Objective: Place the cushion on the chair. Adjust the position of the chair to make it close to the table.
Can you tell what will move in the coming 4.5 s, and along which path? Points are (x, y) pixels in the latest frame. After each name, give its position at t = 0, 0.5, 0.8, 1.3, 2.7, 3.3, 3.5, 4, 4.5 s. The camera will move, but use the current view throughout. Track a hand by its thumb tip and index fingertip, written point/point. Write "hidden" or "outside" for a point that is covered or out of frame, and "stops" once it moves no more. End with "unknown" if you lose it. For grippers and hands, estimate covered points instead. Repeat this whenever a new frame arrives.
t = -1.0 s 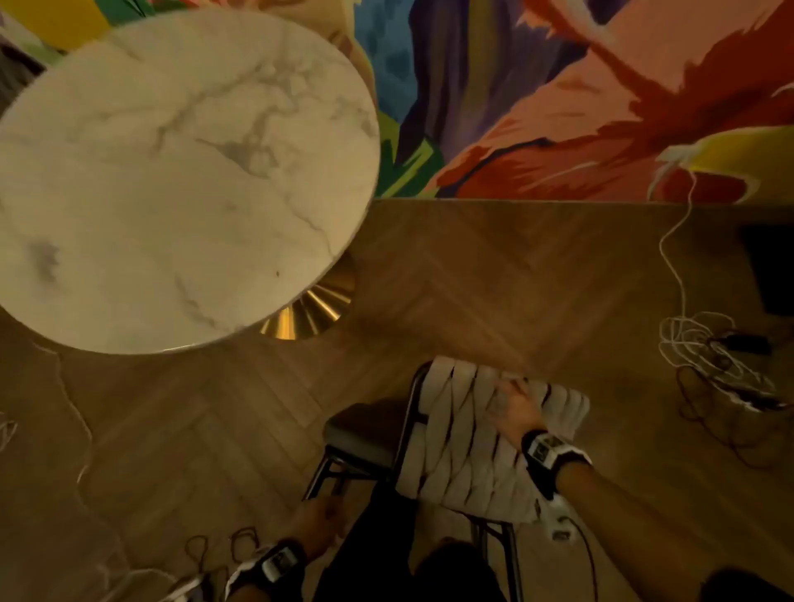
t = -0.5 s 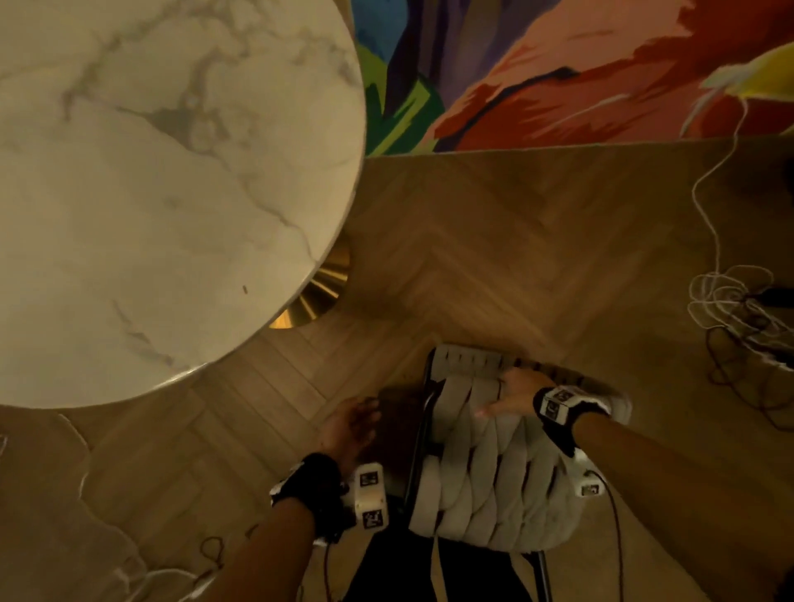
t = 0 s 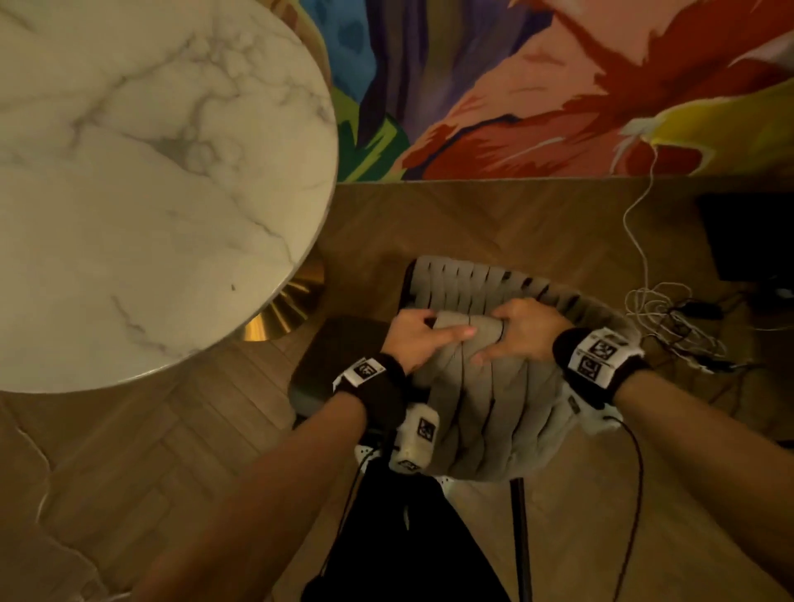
grey woven-back chair with dark seat: (459, 379) (481, 272) (458, 296) (463, 334) (466, 228) (444, 176) (446, 174) (448, 172) (438, 170)
left hand: (476, 334)/(463, 326) (433, 393)/(431, 365) (402, 438)/(402, 409) (399, 488)/(400, 461) (415, 359)/(405, 370) (398, 307)/(376, 287) (398, 314)/(374, 288) (413, 306)/(406, 280) (402, 300)/(400, 281)
right hand: (467, 361)/(489, 349) (461, 390)/(468, 372) (433, 443)/(435, 412) (442, 471)/(448, 484) (573, 276)/(571, 277) (532, 217)/(541, 212) (552, 216)/(551, 219) (551, 197)/(555, 191) (538, 196)/(548, 196)

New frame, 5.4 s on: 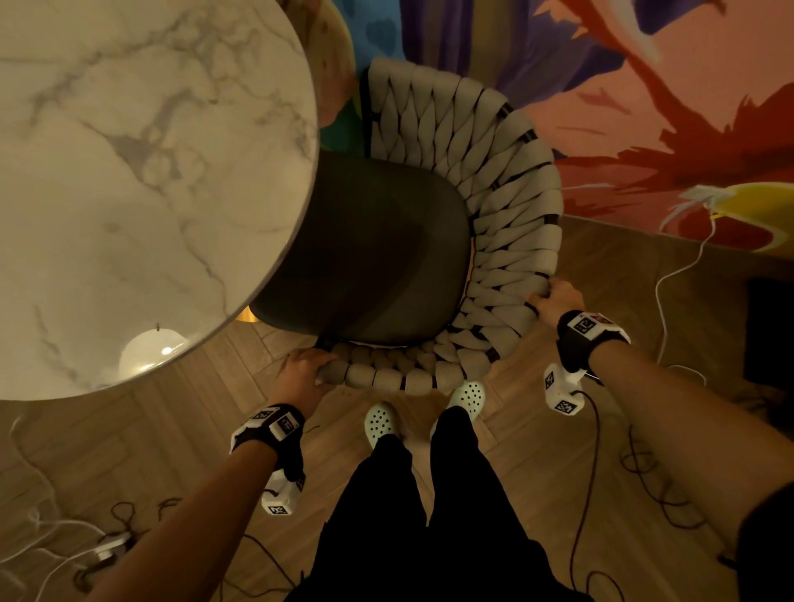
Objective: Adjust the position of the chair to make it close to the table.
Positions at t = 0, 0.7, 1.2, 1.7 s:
left hand: (335, 385)/(341, 361) (298, 355)/(298, 355) (312, 370)/(306, 362) (314, 366)/(319, 357)
right hand: (529, 295)/(539, 289) (534, 255)/(546, 257) (542, 250)/(553, 254) (531, 247)/(562, 249)

